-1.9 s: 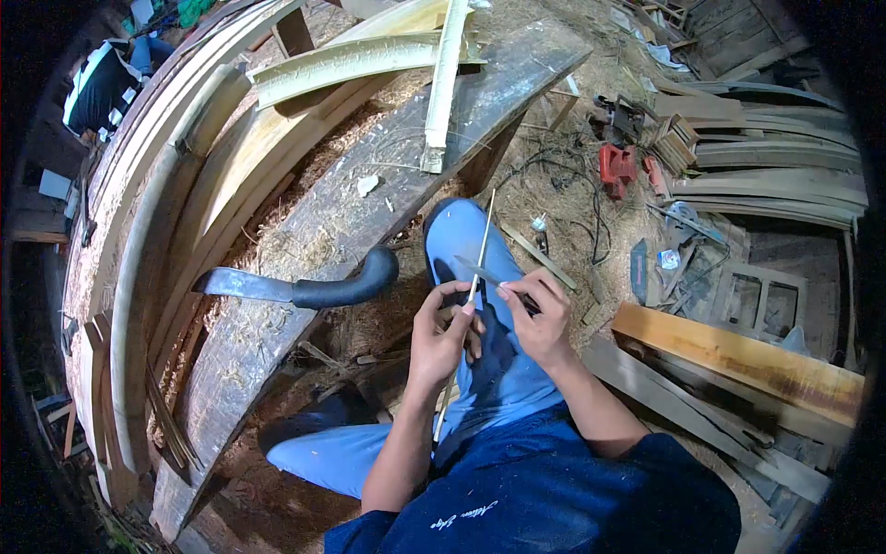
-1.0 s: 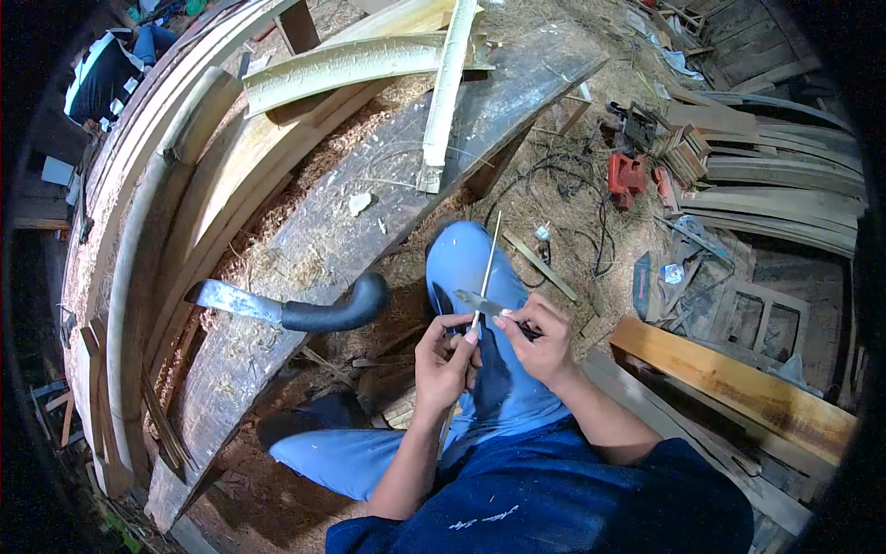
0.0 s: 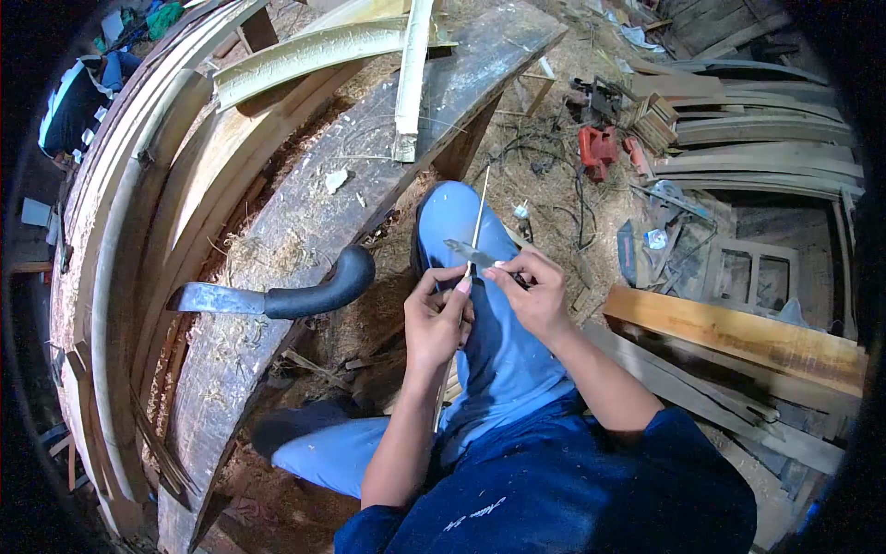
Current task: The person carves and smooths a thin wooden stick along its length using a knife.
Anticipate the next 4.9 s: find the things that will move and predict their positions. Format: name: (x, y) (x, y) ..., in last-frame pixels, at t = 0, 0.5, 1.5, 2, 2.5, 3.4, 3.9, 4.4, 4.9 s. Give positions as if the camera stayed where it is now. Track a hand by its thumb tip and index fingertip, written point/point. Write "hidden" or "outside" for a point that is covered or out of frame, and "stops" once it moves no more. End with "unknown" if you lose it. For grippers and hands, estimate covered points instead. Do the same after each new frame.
thin wooden stick: (467, 278) (451, 275) (440, 355) (455, 289) (440, 328) (440, 308) (436, 356) (437, 300) (431, 360)
small carving knife: (489, 262) (471, 261) (490, 259) (474, 271) (474, 259) (458, 280) (477, 256) (451, 285) (471, 256)
left hand: (467, 283)/(467, 274) (449, 279)/(447, 273) (440, 363)/(440, 357) (450, 304)/(453, 293) (436, 336)/(439, 327) (440, 314)/(440, 303) (434, 358)/(436, 349) (435, 307)/(439, 299) (431, 364)/(433, 353)
right hand: (490, 274)/(502, 273) (471, 272)/(489, 274) (492, 268)/(507, 271) (473, 282)/(490, 284) (477, 269)/(493, 272) (465, 289)/(481, 289) (476, 270)/(495, 276) (457, 294)/(473, 297) (475, 267)/(491, 274)

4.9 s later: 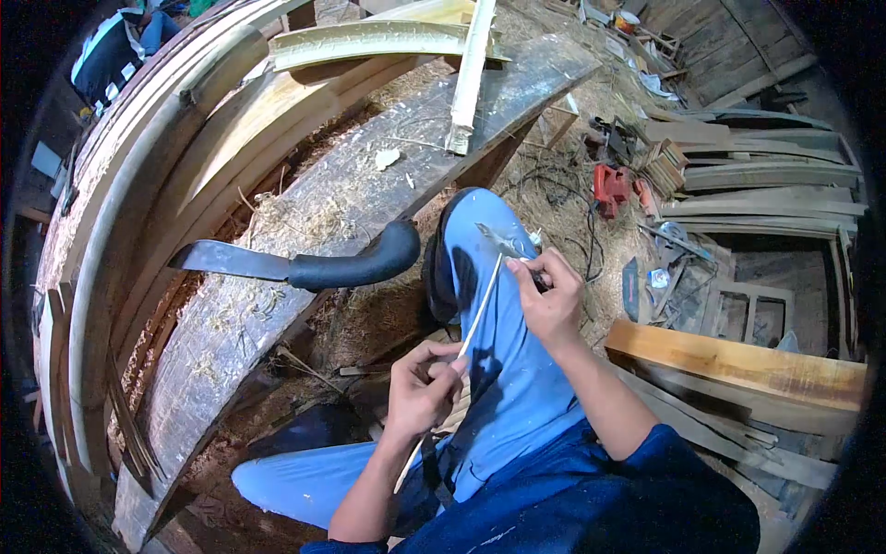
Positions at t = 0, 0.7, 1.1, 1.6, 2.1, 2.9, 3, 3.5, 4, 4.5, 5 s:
thin wooden stick: (460, 356) (461, 357) (463, 344) (480, 325) (480, 321) (490, 301) (488, 305) (479, 342) (479, 316) (463, 366) (476, 307)
small carving knife: (511, 253) (508, 257) (541, 258) (557, 257) (528, 288) (505, 287) (505, 288) (515, 266) (498, 284) (518, 268) (486, 298)
left hand: (461, 360)/(461, 350) (460, 359)/(464, 350) (464, 349)/(468, 342) (476, 330)/(480, 327) (479, 328)/(477, 322) (490, 316)/(491, 294) (486, 317)/(489, 296) (473, 358)/(475, 339) (474, 334)/(476, 316) (456, 381)/(460, 361) (474, 323)/(474, 304)
right hand: (515, 264)/(529, 273) (507, 269)/(525, 278) (530, 259)/(541, 267) (558, 274)/(548, 273) (539, 297)/(537, 307) (507, 300)/(539, 316) (505, 300)/(536, 314) (513, 279)/(540, 300) (501, 298)/(533, 311) (515, 278)/(539, 301) (489, 312)/(525, 321)

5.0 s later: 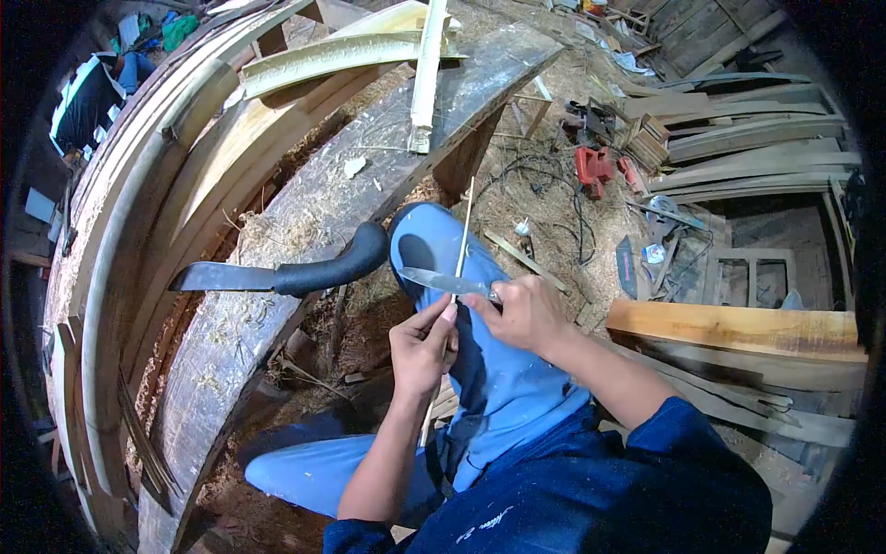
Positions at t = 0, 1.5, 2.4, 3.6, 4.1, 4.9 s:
thin wooden stick: (454, 296) (453, 312) (435, 363) (454, 352) (451, 313) (452, 313)
small carving knife: (464, 287) (459, 294) (497, 251) (487, 254) (467, 279) (458, 292)
left hand: (453, 311)/(453, 294) (457, 325)/(452, 306) (429, 371)/(433, 356) (449, 370)/(451, 358) (449, 324)/(449, 314) (453, 327)/(454, 316)
right hand: (466, 300)/(506, 305) (463, 308)/(503, 312) (495, 264)/(518, 288) (486, 269)/(512, 294) (468, 294)/(504, 308) (463, 305)/(502, 313)

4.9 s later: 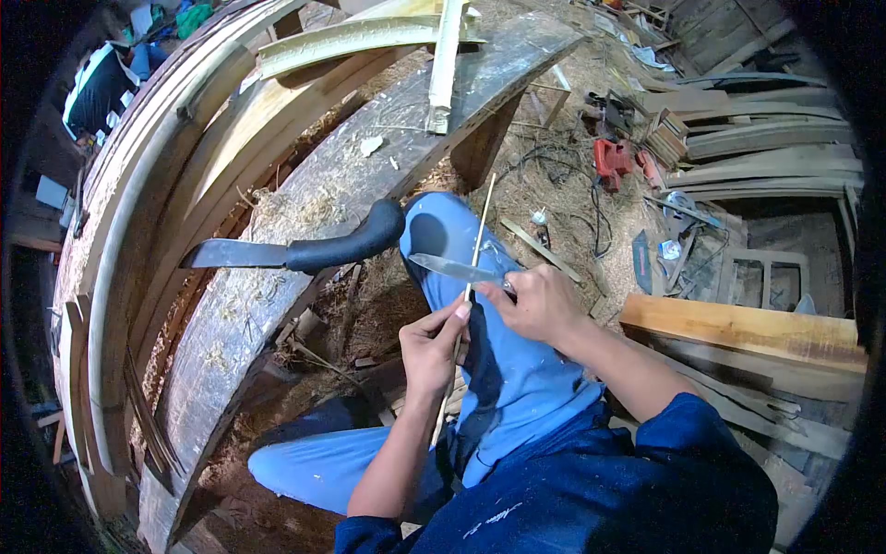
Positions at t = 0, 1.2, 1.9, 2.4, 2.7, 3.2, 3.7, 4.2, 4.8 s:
thin wooden stick: (467, 295) (476, 302) (474, 346) (459, 313) (459, 355) (460, 314) (443, 354) (473, 303) (461, 304)
small carving knife: (473, 274) (482, 279) (496, 245) (476, 270) (492, 244) (477, 271) (521, 234) (547, 228) (503, 228)
left hand: (467, 309)/(468, 298) (481, 318)/(476, 302) (474, 358)/(473, 342) (457, 322)/(460, 311) (454, 362)/(459, 349) (454, 321)/(460, 311) (434, 372)/(441, 357) (473, 328)/(468, 299) (457, 330)/(466, 328)
right hand: (478, 287)/(517, 298) (490, 292)/(529, 304) (501, 255)/(532, 280) (475, 284)/(515, 298) (493, 258)/(527, 281) (481, 290)/(520, 302) (518, 250)/(543, 279) (530, 240)/(521, 261) (504, 227)/(505, 214)

